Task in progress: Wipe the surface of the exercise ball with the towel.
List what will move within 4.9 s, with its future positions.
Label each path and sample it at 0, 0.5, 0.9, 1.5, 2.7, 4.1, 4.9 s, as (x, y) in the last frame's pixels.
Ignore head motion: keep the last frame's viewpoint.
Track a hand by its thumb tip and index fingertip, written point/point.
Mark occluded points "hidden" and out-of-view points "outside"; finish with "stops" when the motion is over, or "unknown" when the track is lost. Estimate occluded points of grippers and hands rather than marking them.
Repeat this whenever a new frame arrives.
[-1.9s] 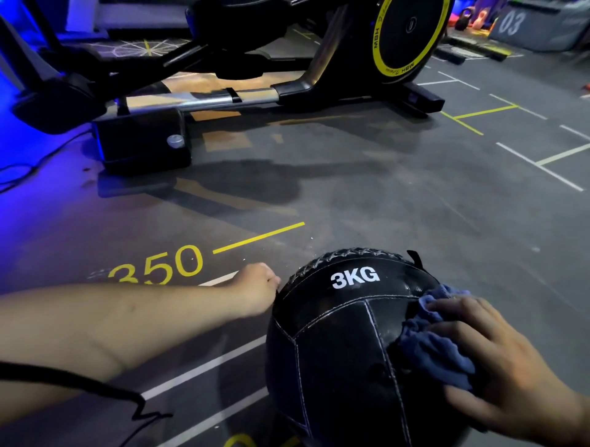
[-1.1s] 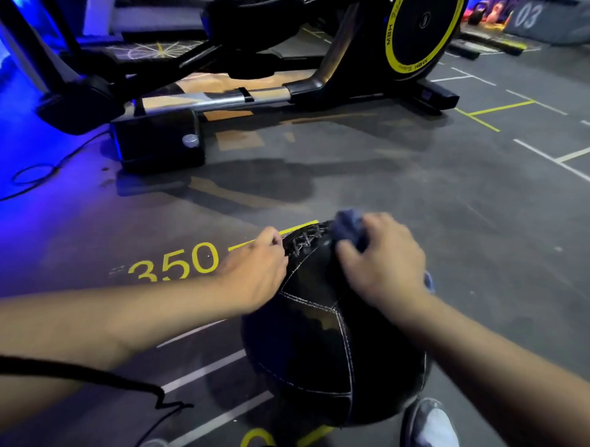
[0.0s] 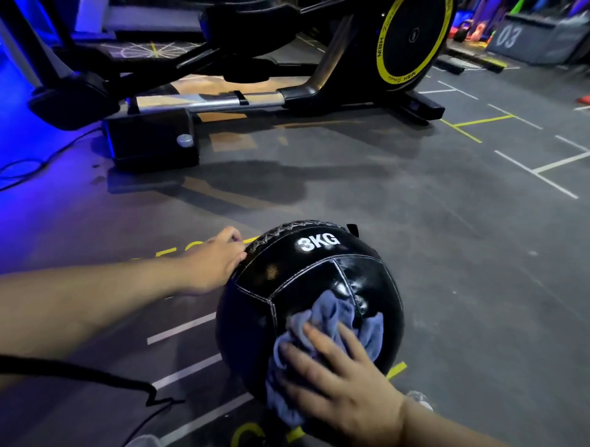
black 3KG medicine ball: (310, 318) (327, 297) (321, 292) (327, 308) (347, 341) (306, 329) (303, 360)
blue towel: (318, 350) (344, 212) (325, 199) (344, 308) (398, 276) (380, 263) (323, 282)
left hand: (241, 254)/(235, 261) (263, 250)/(253, 262) (292, 283)/(283, 218) (290, 321)/(290, 237) (280, 304)/(243, 345) (325, 307)/(300, 316) (285, 358)/(261, 259)
right hand: (297, 385)/(285, 362) (333, 216)/(346, 218) (316, 205)/(334, 209) (328, 341)/(317, 319) (383, 291)/(401, 291) (362, 245)/(370, 227) (322, 303)/(316, 278)

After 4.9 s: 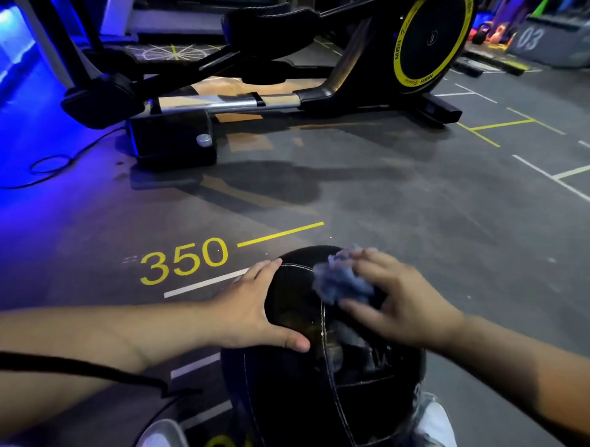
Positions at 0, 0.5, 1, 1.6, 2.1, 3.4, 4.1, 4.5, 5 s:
black 3KG medicine ball: (323, 352) (310, 332) (287, 299) (273, 300) (255, 300) (253, 290) (257, 287) (260, 290) (261, 282)
blue towel: (343, 278) (334, 244) (316, 244) (302, 253) (342, 268) (240, 323) (345, 306) (375, 246) (346, 236)
left hand: (307, 348)/(282, 255) (267, 274)/(241, 231) (273, 227)/(255, 222) (225, 224)/(216, 241) (188, 230)/(182, 244) (177, 235)/(172, 243) (186, 230)/(186, 240) (184, 239)/(183, 245) (185, 239)/(181, 241)
right hand: (342, 298)/(336, 274) (333, 253)/(339, 242) (305, 260)/(314, 234) (288, 267)/(292, 245) (332, 263)/(338, 258) (219, 356)/(203, 350) (313, 283)/(326, 280) (322, 209)/(348, 218) (308, 210)/(319, 220)

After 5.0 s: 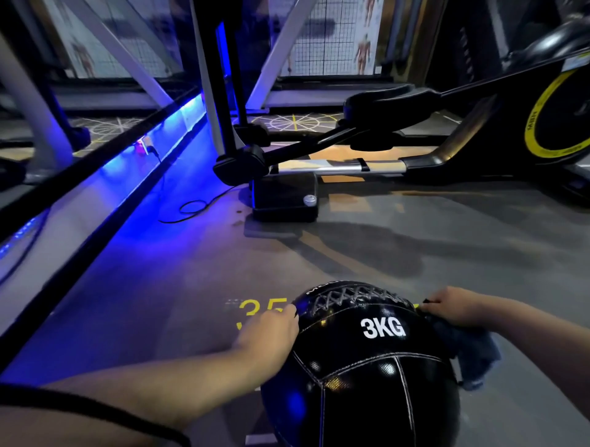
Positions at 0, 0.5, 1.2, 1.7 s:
black 3KG medicine ball: (360, 378) (354, 422) (291, 345) (192, 277)
blue towel: (468, 348) outside (385, 347) (254, 274)
left hand: (294, 313)/(288, 312) (289, 313)/(279, 322) (221, 281)/(220, 291) (127, 243)/(127, 252)
right hand: (419, 303)/(432, 319) (454, 379)/(481, 404) (368, 291)/(377, 312) (249, 236)/(249, 252)

